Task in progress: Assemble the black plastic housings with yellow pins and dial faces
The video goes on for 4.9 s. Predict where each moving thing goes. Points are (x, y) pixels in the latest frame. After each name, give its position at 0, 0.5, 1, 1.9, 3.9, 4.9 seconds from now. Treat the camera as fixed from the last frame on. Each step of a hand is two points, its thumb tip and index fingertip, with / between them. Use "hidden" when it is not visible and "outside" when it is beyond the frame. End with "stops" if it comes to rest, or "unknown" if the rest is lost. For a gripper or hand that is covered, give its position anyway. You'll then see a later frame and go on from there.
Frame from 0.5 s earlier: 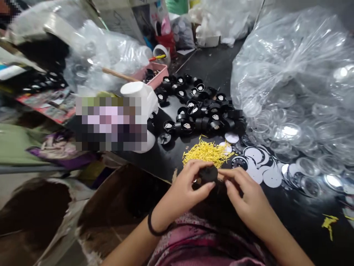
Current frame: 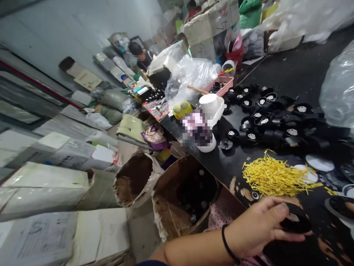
black plastic housing: (293, 219) (293, 206) (297, 201) (308, 213) (259, 185) (281, 198)
black numbered dial face: hidden (324, 204) (332, 213) (316, 219) (261, 184) (284, 196)
left hand: (296, 209)/(306, 209) (278, 190)/(301, 196) (289, 196)/(297, 188) (309, 219)/(311, 201) (262, 184)/(262, 177) (291, 201)/(287, 191)

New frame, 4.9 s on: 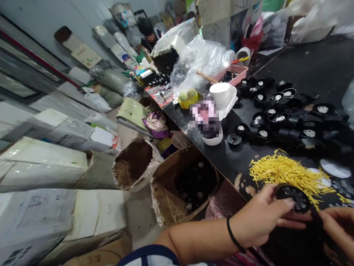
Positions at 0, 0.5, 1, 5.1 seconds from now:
black plastic housing: (292, 200) (301, 208) (293, 194) hidden
black plastic housing: (235, 140) (235, 140) (235, 140) (269, 184)
black numbered dial face: (293, 198) (302, 206) (294, 192) hidden
left hand: (304, 204)/(295, 192) (309, 211)/(304, 196) (300, 199)/(295, 182) (262, 171)/(259, 154)

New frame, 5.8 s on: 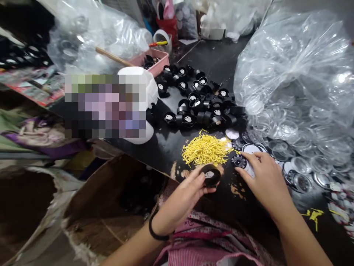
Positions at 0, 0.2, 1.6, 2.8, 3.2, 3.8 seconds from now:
black plastic housing: (210, 176) (209, 180) (202, 184) (212, 169) (214, 178) (214, 172)
black numbered dial face: (239, 162) (242, 162) (203, 182) (212, 167) hidden hidden
left hand: (203, 173)/(212, 167) (204, 172)/(214, 169) (203, 185)/(204, 175) (215, 176)/(215, 166) (217, 187)/(217, 168) (213, 176)/(216, 163)
right hand: (240, 167)/(245, 153) (240, 163)/(244, 158) (216, 175)/(218, 177) (221, 176)/(222, 182) unknown

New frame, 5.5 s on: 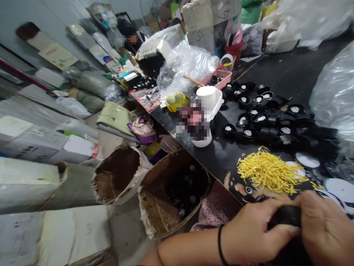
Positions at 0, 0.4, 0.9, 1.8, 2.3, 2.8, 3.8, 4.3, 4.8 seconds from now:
black plastic housing: (230, 131) (230, 131) (228, 137) (276, 201) (281, 205) (279, 201) (287, 221) (260, 195) (266, 194)
black numbered dial face: hidden hidden hidden (310, 198) (305, 201) (299, 205) (291, 224) (261, 194) (267, 192)
left hand: (307, 235)/(306, 203) (215, 169)/(215, 155) (231, 143)/(226, 129) (277, 202)/(280, 192) (271, 188)/(287, 200) (268, 187)/(281, 191) (288, 228)/(291, 213) (266, 195)/(261, 187) (269, 194)/(266, 185)
right hand: (299, 200)/(293, 216) (270, 194)/(265, 201) (270, 201)/(266, 200) (312, 204)/(315, 191) unknown

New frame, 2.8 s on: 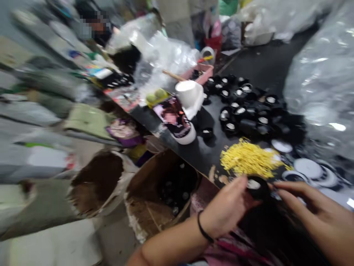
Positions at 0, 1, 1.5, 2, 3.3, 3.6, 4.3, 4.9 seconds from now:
black plastic housing: (257, 188) (265, 204) (240, 184) (245, 183) (254, 190) (256, 185) (272, 189) (274, 186)
black numbered dial face: (275, 188) (268, 207) (242, 183) (246, 181) hidden (256, 182) (271, 188) (274, 184)
yellow pin: hidden hidden hidden hidden hidden (258, 184) (272, 191) hidden
clear round plastic cover: hidden hidden hidden hidden hidden hidden (335, 161) (277, 184)
left hand: (247, 176)/(259, 177) (266, 210)/(269, 197) (245, 183)/(242, 176) (248, 182)/(246, 173) (257, 198)/(258, 179) (260, 193)/(258, 174) (262, 185)/(263, 174) (271, 176)/(278, 180)
right hand: (282, 193)/(278, 188) (276, 205)/(271, 195) (262, 184)/(261, 188) (263, 196)/(259, 189) unknown

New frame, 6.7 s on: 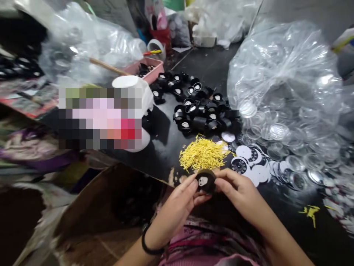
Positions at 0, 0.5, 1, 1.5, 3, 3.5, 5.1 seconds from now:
black plastic housing: (205, 181) (216, 183) (208, 175) (216, 176) (207, 181) (174, 166) (220, 172)
black numbered dial face: hidden hidden (227, 175) (220, 178) (204, 180) (172, 165) (219, 170)
left hand: (197, 177)/(206, 171) (203, 173)/(221, 176) (200, 174)/(210, 163) (217, 179)/(221, 165) (198, 177)/(201, 170) (173, 165)/(177, 159) (220, 174)/(219, 162)

